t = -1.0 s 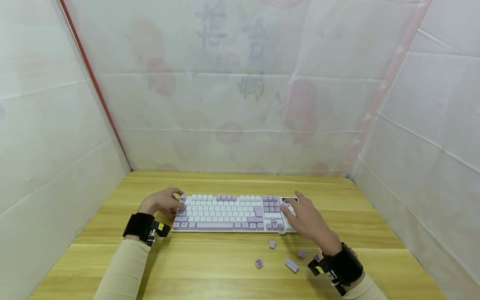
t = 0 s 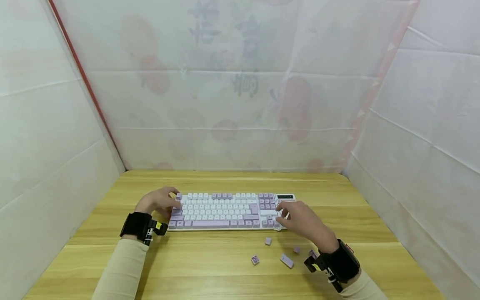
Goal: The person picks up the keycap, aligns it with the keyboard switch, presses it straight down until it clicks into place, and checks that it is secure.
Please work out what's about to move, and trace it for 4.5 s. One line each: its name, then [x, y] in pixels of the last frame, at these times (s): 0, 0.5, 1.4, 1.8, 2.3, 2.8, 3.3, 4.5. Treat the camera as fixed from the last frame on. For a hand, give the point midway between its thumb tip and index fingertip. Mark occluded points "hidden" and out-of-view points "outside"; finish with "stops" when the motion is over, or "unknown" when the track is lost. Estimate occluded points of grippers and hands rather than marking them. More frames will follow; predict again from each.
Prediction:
small purple keycap: [268, 241] [268, 241] [269, 243] [270, 242] [269, 240] [268, 230] [270, 226] [282, 210]
right hand: [281, 219] [275, 232] [273, 247] [274, 245] [273, 246] [269, 235] [272, 231] [284, 214]

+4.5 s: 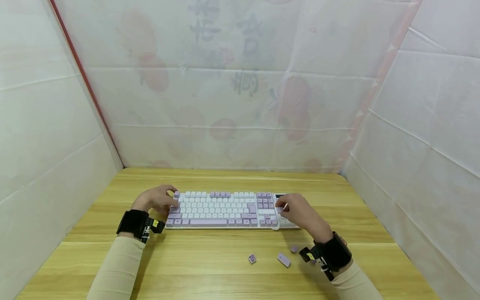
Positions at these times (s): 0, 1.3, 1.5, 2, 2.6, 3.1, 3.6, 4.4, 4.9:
small purple keycap: [280, 209] [283, 201] stops
right hand: [282, 214] [286, 205] stops

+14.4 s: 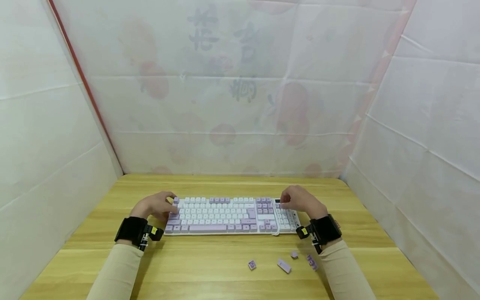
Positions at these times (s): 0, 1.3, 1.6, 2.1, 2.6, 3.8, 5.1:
small purple keycap: [294, 255] [294, 255] [294, 255] [294, 255] [294, 255] [290, 246] [290, 236]
right hand: [285, 208] [290, 225] [291, 234] [294, 250] [297, 255] [297, 255] [293, 241]

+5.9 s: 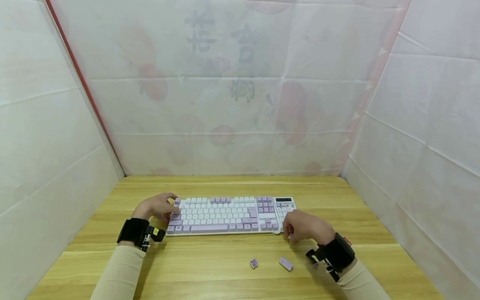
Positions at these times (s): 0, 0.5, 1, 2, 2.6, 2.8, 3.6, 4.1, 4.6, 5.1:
right hand: [294, 246] [296, 249] [296, 248] [286, 246] [273, 255] [268, 262] [259, 271] [259, 268] [257, 270] [263, 269]

